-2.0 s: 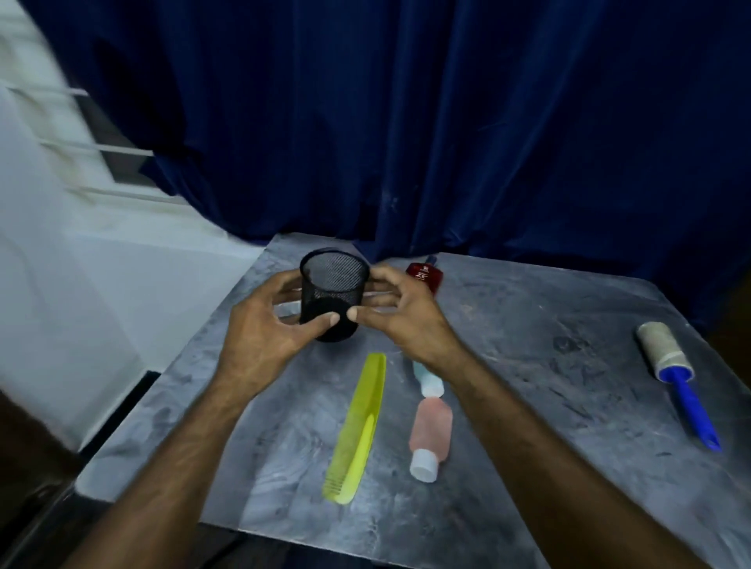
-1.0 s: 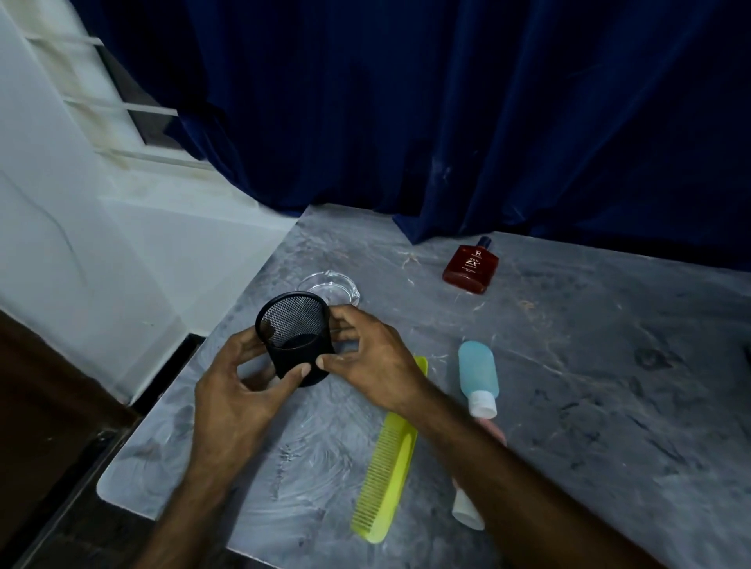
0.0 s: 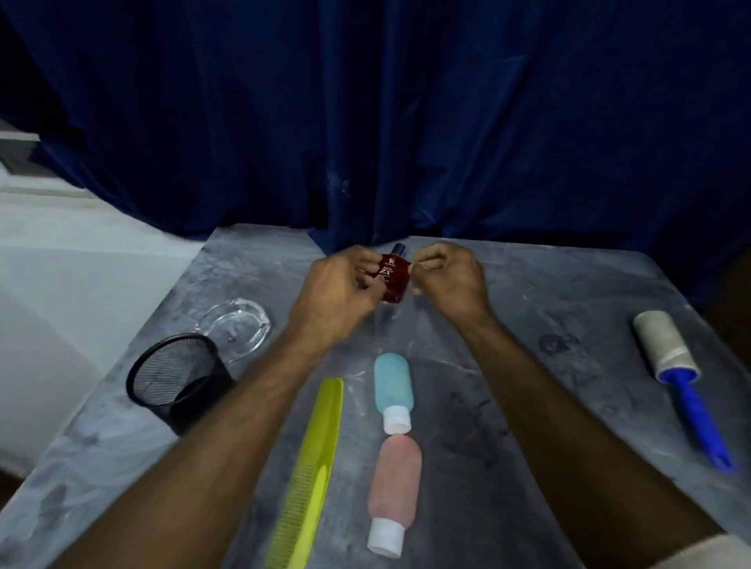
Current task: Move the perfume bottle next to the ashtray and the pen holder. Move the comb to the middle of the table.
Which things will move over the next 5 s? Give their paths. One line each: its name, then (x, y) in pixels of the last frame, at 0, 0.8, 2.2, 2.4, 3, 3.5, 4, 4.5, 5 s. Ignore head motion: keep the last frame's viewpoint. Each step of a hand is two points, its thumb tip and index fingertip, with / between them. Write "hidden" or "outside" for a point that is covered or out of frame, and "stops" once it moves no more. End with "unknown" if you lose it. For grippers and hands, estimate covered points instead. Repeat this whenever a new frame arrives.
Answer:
red perfume bottle: (392, 277) (393, 270) (306, 316) stops
yellow comb: (309, 479) (309, 479) (309, 479) (309, 479) (309, 479) (309, 479) (309, 479) (311, 475) (345, 418)
left hand: (374, 283)/(379, 264) (388, 285)/(371, 265) (303, 360)/(291, 314) (306, 361)/(290, 312) (313, 357)/(285, 312) (324, 393)/(289, 343) (287, 568)/(261, 497) outside/(284, 506) (339, 501)/(320, 450)
right hand: (415, 269)/(415, 263) (398, 283)/(414, 272) (322, 327)/(328, 310) (322, 326)/(327, 308) (320, 327)/(326, 309) (359, 327)/(354, 319) (341, 382)/(338, 372) (334, 382)/(341, 370) (370, 331)/(366, 324)

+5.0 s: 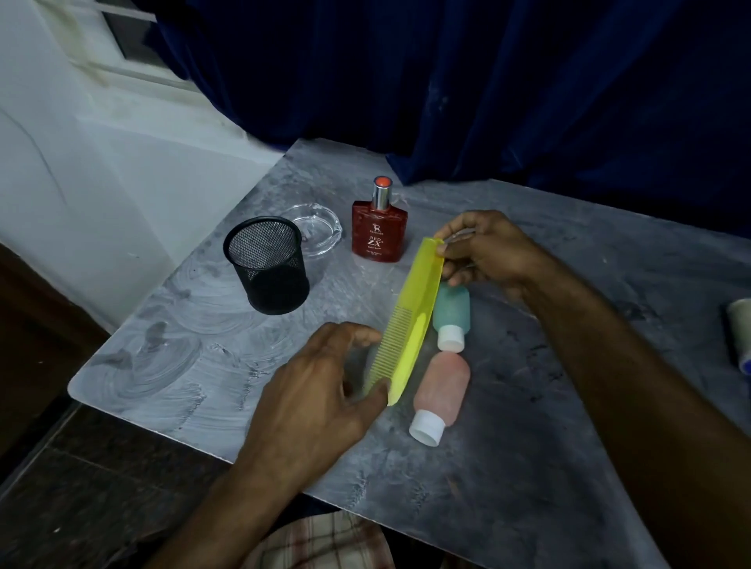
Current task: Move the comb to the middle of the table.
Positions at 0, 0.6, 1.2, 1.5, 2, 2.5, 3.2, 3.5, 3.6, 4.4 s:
yellow comb: (407, 320) (470, 265) (435, 293) (429, 305) (425, 320) (417, 321) (414, 320) (420, 315) stops
light blue travel bottle: (452, 314) (452, 314) (520, 326) (482, 342) stops
left hand: (393, 384)/(383, 338) (449, 343)/(438, 296) (543, 418)/(523, 372) (446, 396)/(451, 350) (421, 393)/(412, 351) (416, 400)/(408, 352) (412, 402)/(409, 348) (409, 404)/(409, 348) (409, 405)/(410, 347) (405, 399)/(409, 344)
right hand: (442, 252)/(439, 245) (495, 208)/(489, 202) (458, 233)/(454, 227) (449, 257)/(447, 253) (453, 263)/(450, 261) (449, 260)/(439, 257) (441, 260)/(445, 255) (393, 250)/(406, 207) (383, 243)/(398, 206) (386, 237)/(394, 216)

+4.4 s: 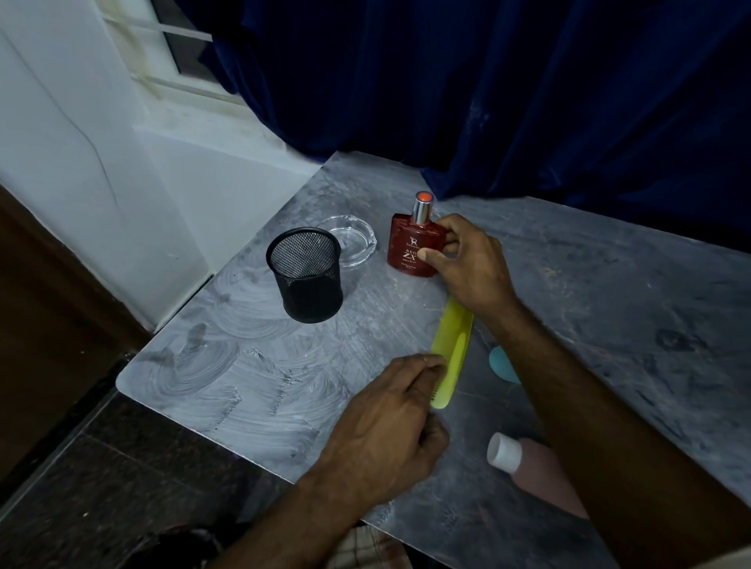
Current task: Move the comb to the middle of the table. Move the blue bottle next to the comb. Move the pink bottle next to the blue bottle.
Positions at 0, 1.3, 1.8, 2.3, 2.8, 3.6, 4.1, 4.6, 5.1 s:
light blue travel bottle: (505, 366) (505, 366) (535, 370) (548, 356) (417, 269) (405, 273) stops
pink travel bottle: (537, 472) (537, 472) (537, 472) (537, 472) (537, 472) (537, 472) (537, 472) (560, 483) (493, 384)
left hand: (436, 418)/(442, 361) (439, 415)/(444, 360) (503, 386)/(508, 353) (549, 383)/(539, 366) (409, 313)/(400, 256) (403, 317)/(387, 261) (409, 332)/(388, 264) (551, 509)/(570, 453) (505, 405)/(486, 355)
right hand: (422, 252)/(430, 231) (471, 257)/(485, 227) (550, 371)/(553, 355) (541, 377)/(551, 350) (413, 283)/(423, 263) (406, 283)/(414, 263) (467, 308)/(470, 278) (589, 506)/(597, 470) (495, 409)/(515, 362)

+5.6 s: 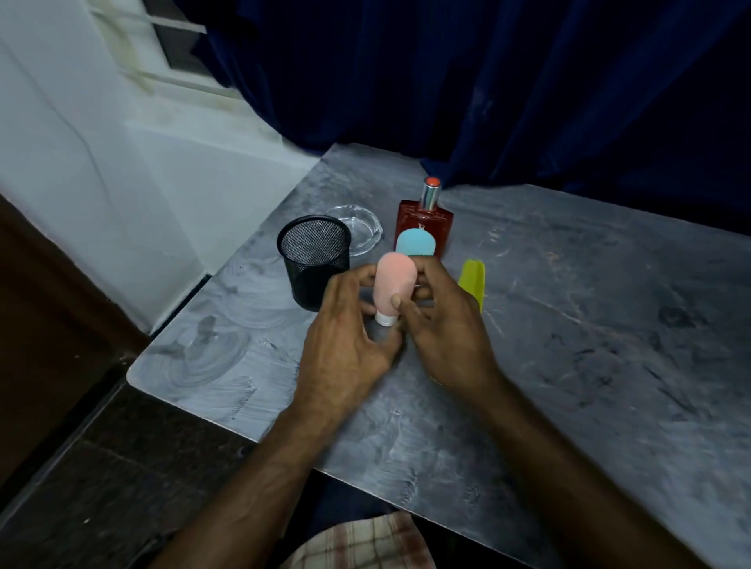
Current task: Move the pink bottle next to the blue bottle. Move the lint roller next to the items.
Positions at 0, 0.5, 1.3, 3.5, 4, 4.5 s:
pink travel bottle: (394, 286) (388, 290) (385, 300) stops
lint roller with blue handle: outside outside outside outside outside (732, 328)
left hand: (406, 319)/(379, 271) (398, 307)/(371, 273) (397, 327)/(372, 281) (655, 396)/(656, 338) outside (596, 428)/(617, 354)
right hand: (397, 295)/(400, 265) (394, 298)/(394, 267) (458, 345)/(475, 304) outside outside (589, 376)/(585, 380)

